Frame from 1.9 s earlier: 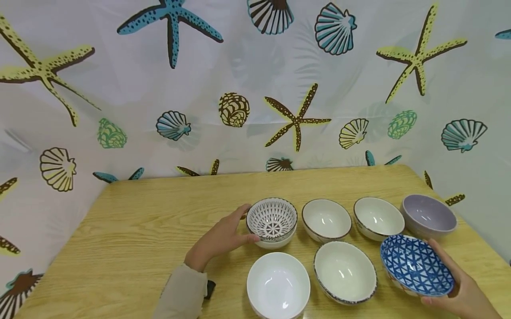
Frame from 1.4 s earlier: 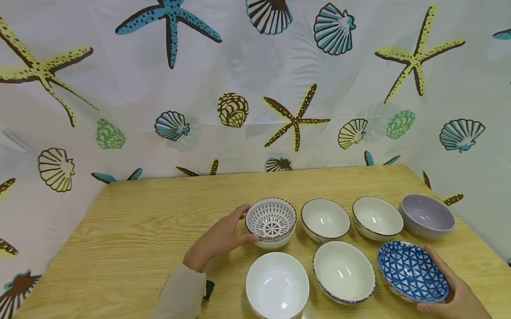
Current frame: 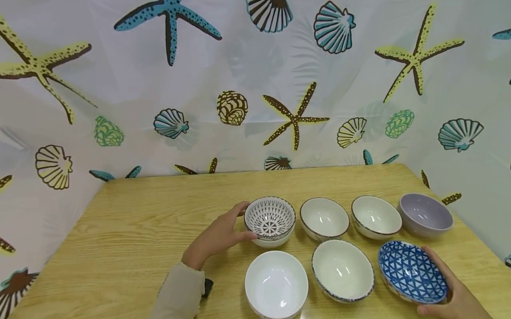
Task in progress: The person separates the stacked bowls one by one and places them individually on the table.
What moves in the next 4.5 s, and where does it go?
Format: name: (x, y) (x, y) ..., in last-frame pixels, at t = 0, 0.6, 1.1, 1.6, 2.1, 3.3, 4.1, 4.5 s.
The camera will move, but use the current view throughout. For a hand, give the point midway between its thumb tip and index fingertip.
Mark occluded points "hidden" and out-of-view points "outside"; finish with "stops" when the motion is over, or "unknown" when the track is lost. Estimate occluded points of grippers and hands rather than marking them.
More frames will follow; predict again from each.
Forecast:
blue patterned bowl: (413, 273) (398, 266) stops
right hand: (390, 258) (396, 244) (381, 226) (342, 214) (310, 209) (269, 207) (261, 212) (260, 214)

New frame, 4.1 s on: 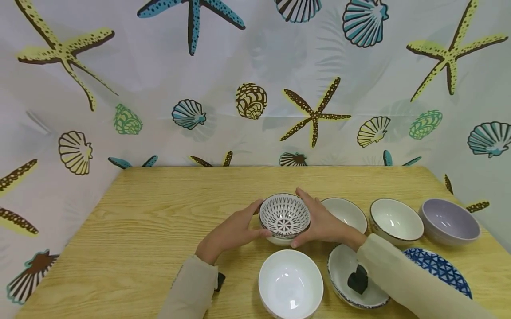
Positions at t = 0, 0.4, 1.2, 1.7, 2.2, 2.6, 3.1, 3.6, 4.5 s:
black-and-white patterned bowl: (285, 215) (285, 216) (286, 216) (296, 205) (322, 202) (354, 201) (402, 209) (435, 222) (484, 251)
right hand: (276, 208) (275, 210) (275, 207) (286, 198) (310, 195) (337, 195) (382, 202) (410, 213) (456, 237)

